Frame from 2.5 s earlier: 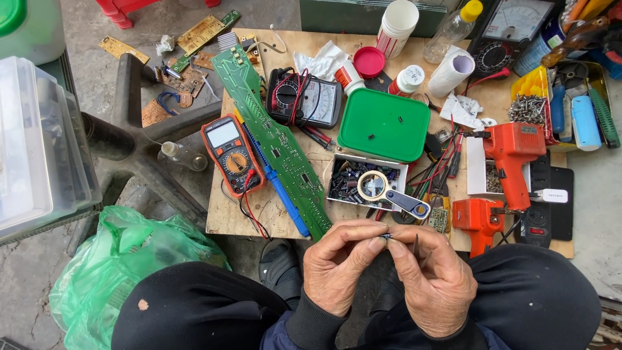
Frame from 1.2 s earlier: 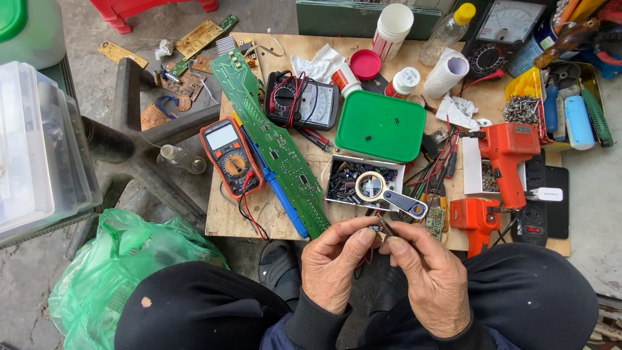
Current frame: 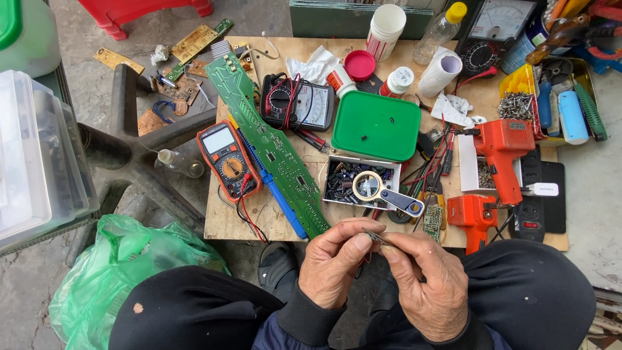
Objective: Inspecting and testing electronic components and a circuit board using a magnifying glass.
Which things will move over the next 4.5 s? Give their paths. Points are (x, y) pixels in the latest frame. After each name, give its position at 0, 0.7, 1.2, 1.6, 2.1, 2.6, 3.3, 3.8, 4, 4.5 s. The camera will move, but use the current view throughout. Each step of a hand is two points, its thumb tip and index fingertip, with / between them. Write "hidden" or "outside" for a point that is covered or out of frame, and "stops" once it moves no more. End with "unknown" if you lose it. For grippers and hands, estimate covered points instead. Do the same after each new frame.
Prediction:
metal tweezers: (387, 243) (401, 252) (392, 232) (394, 239) (393, 246) (393, 245) (408, 251) (366, 113) (367, 123) (367, 123)
small black electronic component: (371, 235) (378, 242) (379, 236) (380, 236) (378, 236) (377, 236) (359, 224) (292, 210) (278, 212) (260, 214)
left hand: (368, 238)/(378, 228) (371, 245)/(383, 236) (373, 241)/(381, 229) (374, 241)/(381, 228) (373, 240)/(382, 231) (372, 240)/(382, 231) (352, 231)/(358, 222) (289, 219)/(291, 208) (274, 221)/(278, 213) (256, 224)/(261, 215)
right hand: (389, 251)/(390, 237) (395, 254)/(395, 245) (400, 248)/(395, 232) (401, 251)/(396, 234) (396, 252)/(395, 236) (394, 251)/(392, 237) (407, 252)/(403, 234) (378, 127)/(376, 111) (355, 136)/(362, 115) (281, 192)/(306, 158)

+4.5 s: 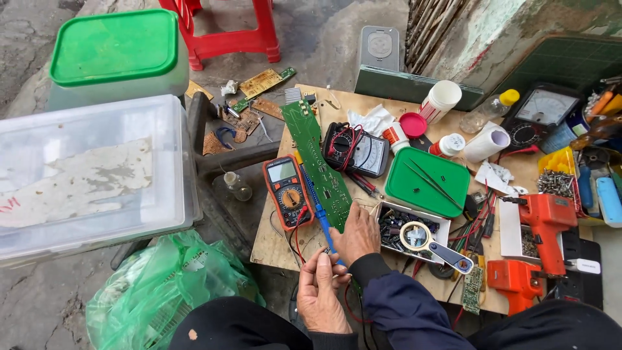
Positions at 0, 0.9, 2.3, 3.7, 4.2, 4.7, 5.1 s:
long green and orange circuit board: (328, 187) (476, 162) outside (543, 138) (501, 138) (528, 158) (530, 164)
small black electronic component: (326, 250) (359, 244) hidden (496, 138) (464, 130) (476, 141) (477, 138)
left hand: (322, 259)/(324, 250) (357, 253)/(357, 241) (482, 249)/(477, 249) (495, 139)/(488, 134) (454, 133)/(454, 133) (470, 143)/(468, 142) (469, 141)/(465, 143)
right hand: (329, 231)/(357, 201) (494, 188)/(461, 169) outside (567, 158)/(508, 143) (531, 161)/(468, 146) (556, 168)/(477, 154) (554, 174)/(480, 160)

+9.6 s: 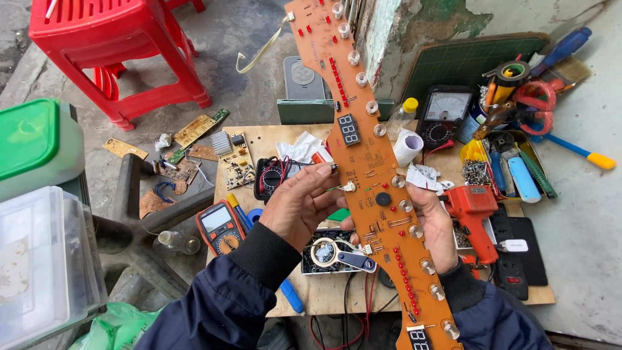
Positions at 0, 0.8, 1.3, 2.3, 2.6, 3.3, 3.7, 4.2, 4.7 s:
small black electronic component: (334, 167) (335, 167) (336, 168) (341, 176) (341, 183) (355, 204) stops
left hand: (326, 170)/(328, 171) (328, 172)/(331, 172) (328, 172)/(330, 172) (333, 181)/(335, 178) (334, 188)/(337, 184) (357, 206)/(356, 196) stops
right hand: (412, 185)/(356, 185) (412, 186)/(356, 185) (413, 185)/(357, 185) (412, 185)/(360, 182) (418, 183)/(365, 179) (416, 181)/(377, 177) stops

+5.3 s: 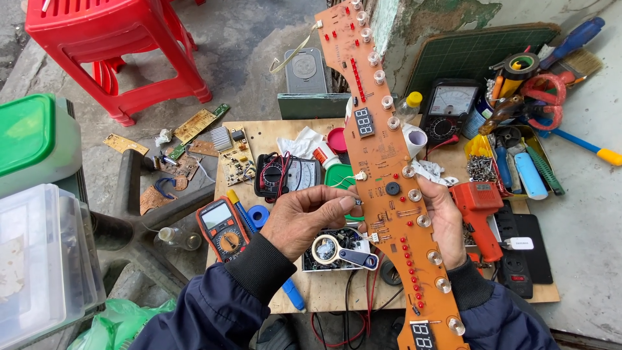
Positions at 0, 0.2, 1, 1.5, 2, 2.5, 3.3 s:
small black electronic component: (358, 201) (372, 213) (380, 222) (380, 220) (358, 197) (356, 203) (365, 212)
left hand: (355, 202)/(357, 198) (371, 215)/(371, 205) (372, 223)/(376, 214) (373, 222)/(374, 212) (357, 203)/(355, 195) (355, 207)/(354, 197) (366, 218)/(365, 202)
right hand: (424, 177)/(374, 176) (417, 178)/(374, 172) (419, 178)/(371, 172) (417, 180)/(375, 173) (410, 175)/(378, 171) (411, 179)/(383, 174) (410, 180)/(382, 172)

